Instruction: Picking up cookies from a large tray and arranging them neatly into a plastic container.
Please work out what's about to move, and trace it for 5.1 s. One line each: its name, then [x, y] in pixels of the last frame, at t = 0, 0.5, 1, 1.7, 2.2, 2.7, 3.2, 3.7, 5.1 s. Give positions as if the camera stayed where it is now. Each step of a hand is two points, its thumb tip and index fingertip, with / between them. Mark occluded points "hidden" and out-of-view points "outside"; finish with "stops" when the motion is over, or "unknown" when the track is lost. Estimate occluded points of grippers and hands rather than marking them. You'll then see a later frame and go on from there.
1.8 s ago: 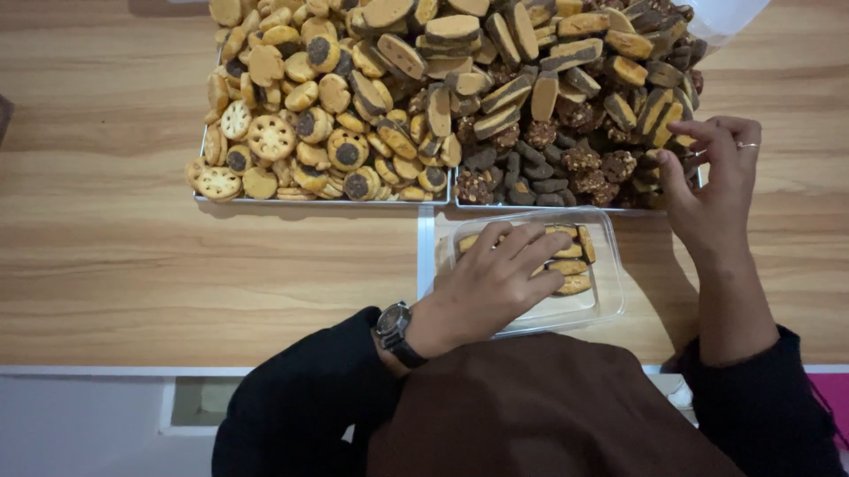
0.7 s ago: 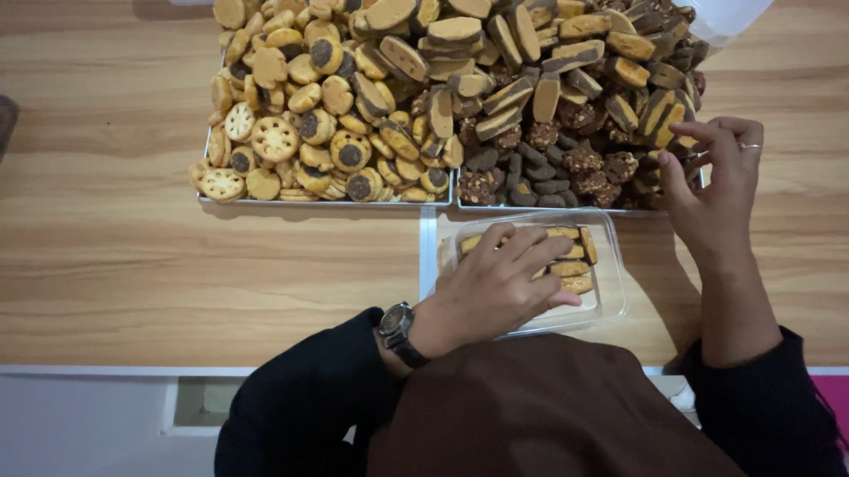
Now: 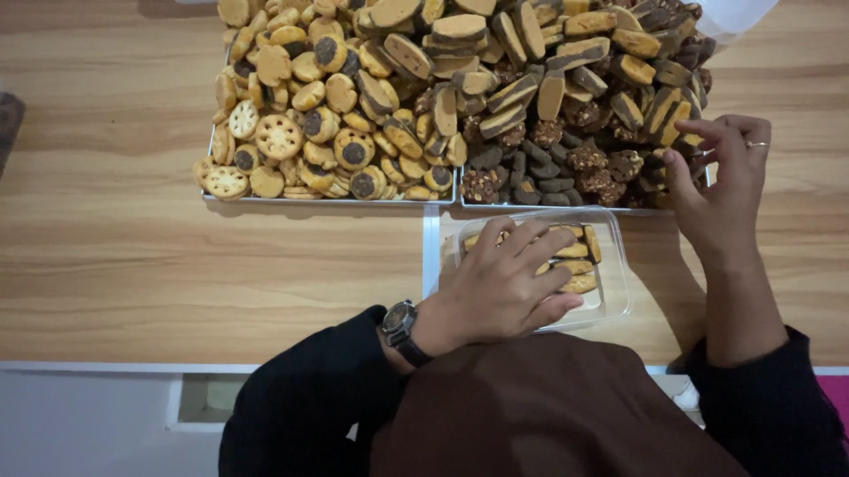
left hand: [579, 301]/[555, 277] [563, 261]/[552, 277] [577, 276]/[594, 265] [545, 263]/[559, 225] [572, 283]/[585, 248] [546, 268]/[564, 249] [510, 250]/[521, 238] [506, 250]/[522, 239] [506, 249]/[523, 229]
right hand: [672, 150]/[682, 127] [674, 149]/[683, 129] [622, 191]/[661, 194] [549, 277]/[522, 267] [590, 217]/[583, 174] [563, 239]/[551, 210] [551, 240]/[536, 214] [563, 231]/[549, 212] [565, 229]/[553, 210]

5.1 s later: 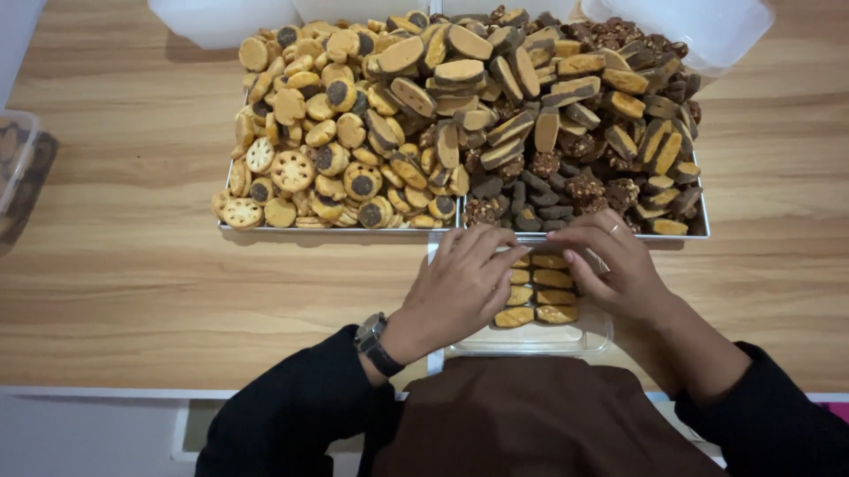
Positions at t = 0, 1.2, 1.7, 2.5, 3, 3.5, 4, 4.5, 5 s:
left hand: [508, 273]/[524, 254] [508, 273]/[522, 255] [506, 272]/[522, 255] [507, 271]/[520, 252] [506, 272]/[522, 233] [506, 272]/[522, 241] [506, 274]/[521, 249] [488, 271]/[509, 259] [471, 261]/[495, 260]
right hand: [565, 253]/[553, 235] [566, 249]/[555, 234] [568, 248]/[556, 232] [568, 248]/[558, 231] [568, 247]/[557, 230] [567, 247]/[558, 230] [568, 251]/[557, 231] [578, 198]/[563, 178] [616, 74]/[592, 39]

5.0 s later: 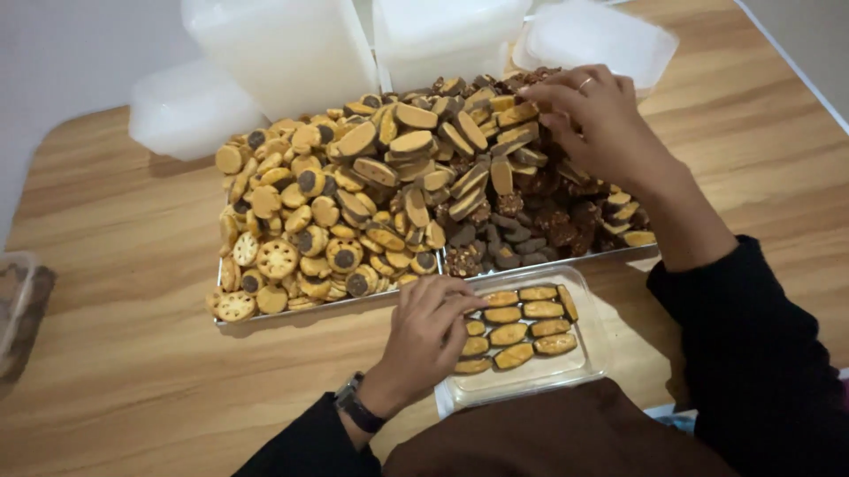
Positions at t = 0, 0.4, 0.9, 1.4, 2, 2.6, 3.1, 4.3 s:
oval chocolate-edged cookie: [517, 114] [515, 116] [519, 115] [467, 254] [471, 290] [481, 292] [489, 308] [471, 381]
left hand: [461, 310]/[483, 304] [459, 310]/[482, 307] [455, 313]/[472, 309] [460, 309]/[475, 310] [455, 309]/[454, 318] [453, 312]/[464, 307] [450, 314]/[464, 314] [449, 317]/[458, 293]
right hand: [552, 117]/[523, 92] [537, 115]/[522, 95] [539, 114]/[532, 98] [486, 251]/[464, 245] [481, 289]/[469, 283] [500, 298]/[492, 288] [510, 307]/[502, 295] [489, 381]/[461, 365]

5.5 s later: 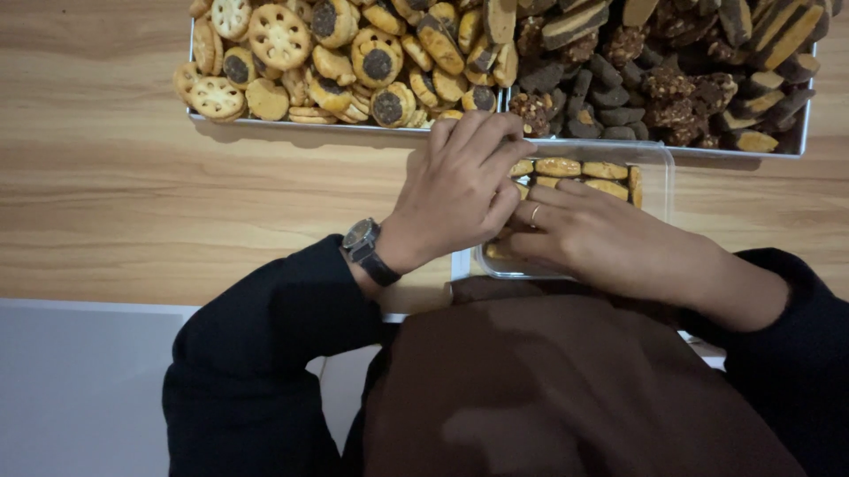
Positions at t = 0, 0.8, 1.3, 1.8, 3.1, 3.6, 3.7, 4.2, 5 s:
oval chocolate-edged cookie: [581, 4] [581, 4] [581, 4] outside [562, 254] stops
left hand: [510, 176]/[525, 152] [506, 176]/[527, 152] [540, 250]/[569, 234] [552, 288]/[532, 252] [549, 245]/[531, 226] [549, 250]/[530, 238] [549, 252]/[531, 238] [550, 251]/[533, 237] [555, 243]/[536, 234]
right hand: [529, 259]/[506, 247] [530, 246]/[494, 242] outside/[634, 14] outside [594, 267]/[580, 259] [599, 267]/[572, 242] [596, 270]/[572, 242] [588, 260]/[580, 249] [584, 253]/[578, 244]

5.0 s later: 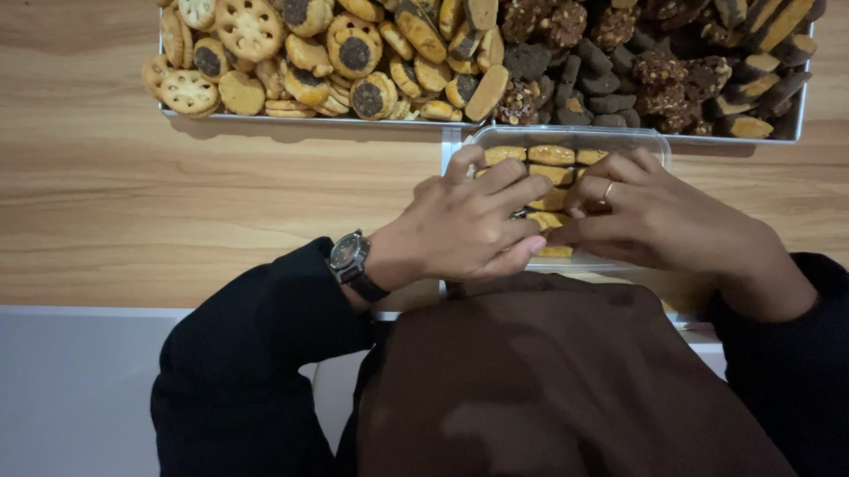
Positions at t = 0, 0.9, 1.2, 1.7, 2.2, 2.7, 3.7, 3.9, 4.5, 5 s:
oval chocolate-edged cookie: hidden hidden hidden hidden hidden hidden [779, 44] [723, 118] [607, 247] [604, 247]
left hand: [543, 239]/[526, 228] [545, 245]/[530, 234] [546, 246]/[535, 233] [542, 245]/[539, 227] [541, 245]/[539, 229] [543, 270]/[510, 259] [551, 264]/[574, 245] [559, 260]/[578, 248] [552, 265]/[581, 242] [553, 268]/[581, 244]
right hand: [575, 247]/[569, 238] [574, 239]/[555, 225] [569, 233]/[555, 218] [575, 240]/[563, 221] [577, 254]/[556, 235] [726, 61]/[723, 50] [819, 22]/[846, 33] [752, 111]/[745, 90] [623, 262]/[623, 233] [620, 249]/[614, 236]

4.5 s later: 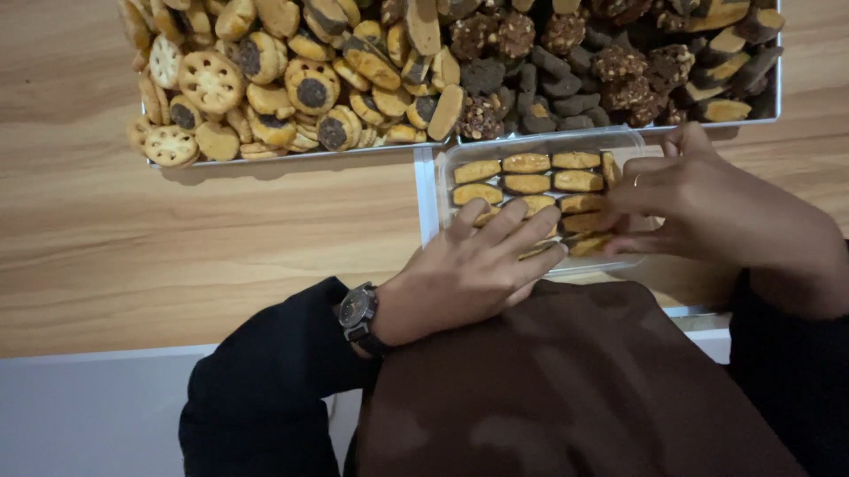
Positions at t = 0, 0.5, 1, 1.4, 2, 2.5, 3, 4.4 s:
oval chocolate-edged cookie: hidden hidden hidden hidden hidden [744, 35] [713, 49] [713, 49]
right hand: [609, 259]/[607, 230] [605, 246]/[597, 234] [596, 251]/[586, 242] [701, 78]/[707, 58] [717, 53]/[735, 28] [787, 4]/[781, 4] outside [690, 110]/[684, 73]

